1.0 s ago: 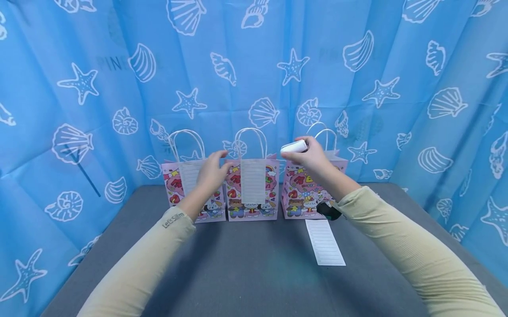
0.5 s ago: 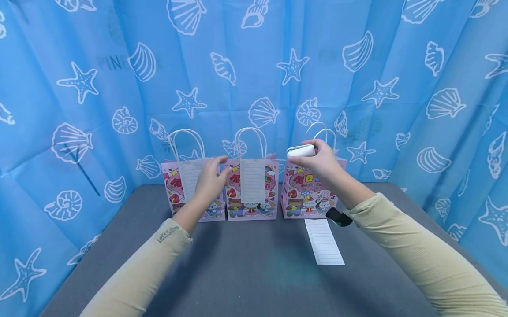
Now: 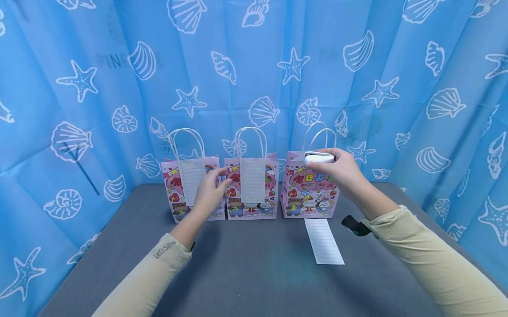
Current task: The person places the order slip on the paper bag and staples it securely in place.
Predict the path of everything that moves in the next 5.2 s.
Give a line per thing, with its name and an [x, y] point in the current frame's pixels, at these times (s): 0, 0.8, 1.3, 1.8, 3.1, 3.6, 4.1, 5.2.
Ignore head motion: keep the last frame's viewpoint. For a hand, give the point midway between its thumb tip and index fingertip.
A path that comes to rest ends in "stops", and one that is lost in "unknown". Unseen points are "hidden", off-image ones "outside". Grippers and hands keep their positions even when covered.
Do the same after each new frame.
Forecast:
small white stapler: [319, 158] [342, 171] [357, 186] [365, 204] [365, 230] [367, 228] stops
left hand: [234, 173] [240, 191] [245, 203] [251, 213] [269, 231] [277, 233] [286, 233] [311, 234]
right hand: [318, 157] [345, 171] [360, 185] [370, 200] [373, 224] unknown

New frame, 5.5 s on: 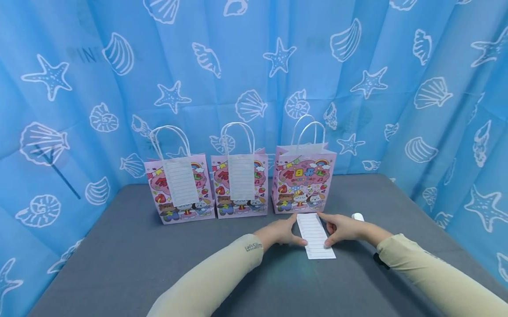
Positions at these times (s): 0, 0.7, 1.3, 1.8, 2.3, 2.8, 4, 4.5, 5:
white lined order slip: [315, 235] [316, 237] [313, 242] [312, 234] [312, 217] [312, 191] [306, 178] stops
left hand: [307, 228] [305, 232] [309, 232] [307, 227] [307, 211] [302, 173] [302, 156] stops
right hand: [324, 229] [323, 231] [323, 237] [330, 216] [329, 201] [332, 179] [326, 160] [323, 156] [323, 156]

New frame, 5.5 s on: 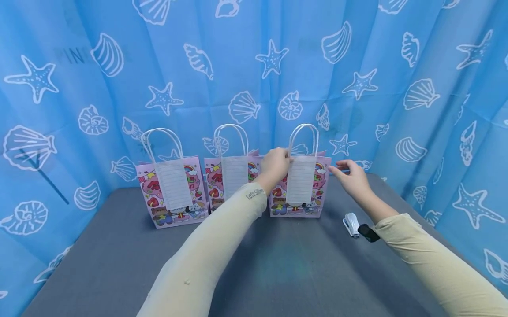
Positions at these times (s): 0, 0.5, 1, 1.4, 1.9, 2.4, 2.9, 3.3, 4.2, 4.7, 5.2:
small white stapler: [351, 225] [351, 225] [351, 225] [351, 225] [348, 224] [345, 214] [347, 196] [347, 188] [337, 178] [333, 179] [333, 168]
right hand: [338, 165] [358, 194] [362, 216] [361, 219] [356, 220] [351, 212] [349, 195] [347, 187] [343, 171] [345, 165] [334, 165]

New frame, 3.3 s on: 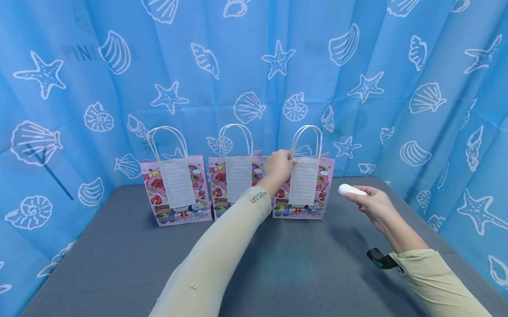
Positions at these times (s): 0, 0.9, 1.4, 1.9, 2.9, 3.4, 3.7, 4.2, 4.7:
small white stapler: [352, 191] [343, 181] [339, 181] [340, 171] [307, 154] [304, 158] [305, 157] [306, 156] [309, 152]
right hand: [351, 189] [348, 174] [350, 168] [339, 167] [310, 157] [307, 161] [307, 159] [306, 159] [312, 150]

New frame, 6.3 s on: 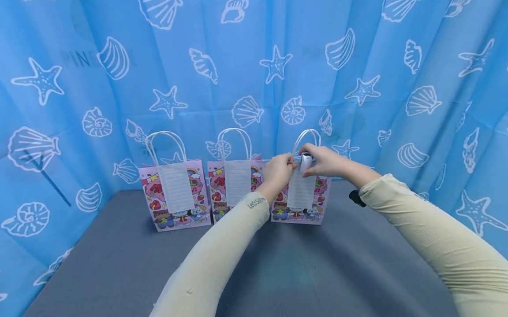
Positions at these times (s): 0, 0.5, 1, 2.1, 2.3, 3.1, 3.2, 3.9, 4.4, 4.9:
small white stapler: [305, 163] [305, 164] [304, 164] [305, 166] [305, 167] [329, 145] [334, 147] [326, 159] [313, 161] [307, 160]
right hand: [305, 164] [306, 166] [303, 167] [306, 172] [306, 171] [326, 146] [330, 147] [324, 161] [312, 164] [309, 164]

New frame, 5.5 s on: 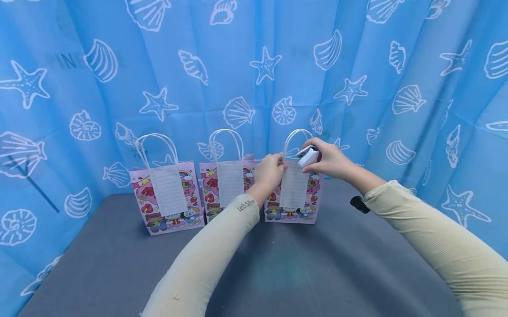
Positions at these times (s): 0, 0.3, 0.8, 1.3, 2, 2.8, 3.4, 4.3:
small white stapler: [308, 156] [300, 160] [294, 160] [296, 158] [293, 158] [295, 161] [292, 162] [291, 164]
right hand: [307, 159] [301, 163] [295, 163] [296, 161] [294, 161] [295, 165] stops

